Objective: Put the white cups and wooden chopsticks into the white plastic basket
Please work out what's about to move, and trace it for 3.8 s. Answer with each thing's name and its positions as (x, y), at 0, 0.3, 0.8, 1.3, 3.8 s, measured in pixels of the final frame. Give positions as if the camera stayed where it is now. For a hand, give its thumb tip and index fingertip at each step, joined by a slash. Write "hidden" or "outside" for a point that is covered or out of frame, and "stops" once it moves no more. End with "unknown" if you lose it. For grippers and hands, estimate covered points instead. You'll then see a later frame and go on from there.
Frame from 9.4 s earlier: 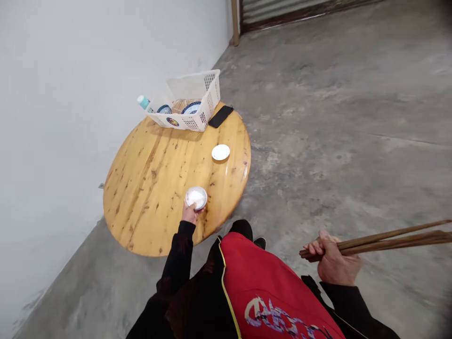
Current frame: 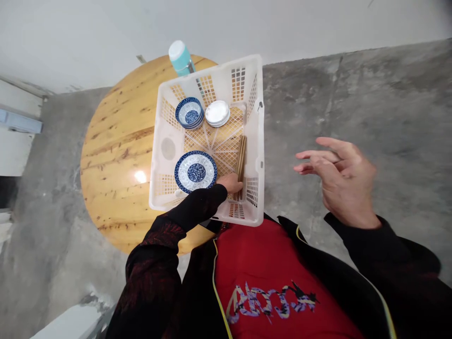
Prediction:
right hand: (309, 160)/(315, 145) (301, 163)/(307, 149) (293, 170)/(296, 161) (290, 171)/(291, 164) (225, 138)/(225, 136)

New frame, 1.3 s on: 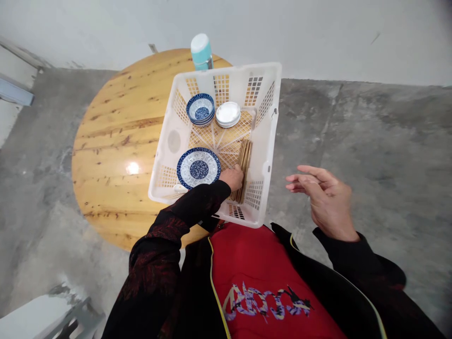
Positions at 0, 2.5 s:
left hand: (235, 179)/(236, 173) (159, 246)/(164, 244)
right hand: (297, 177)/(297, 171) (233, 138)/(233, 136)

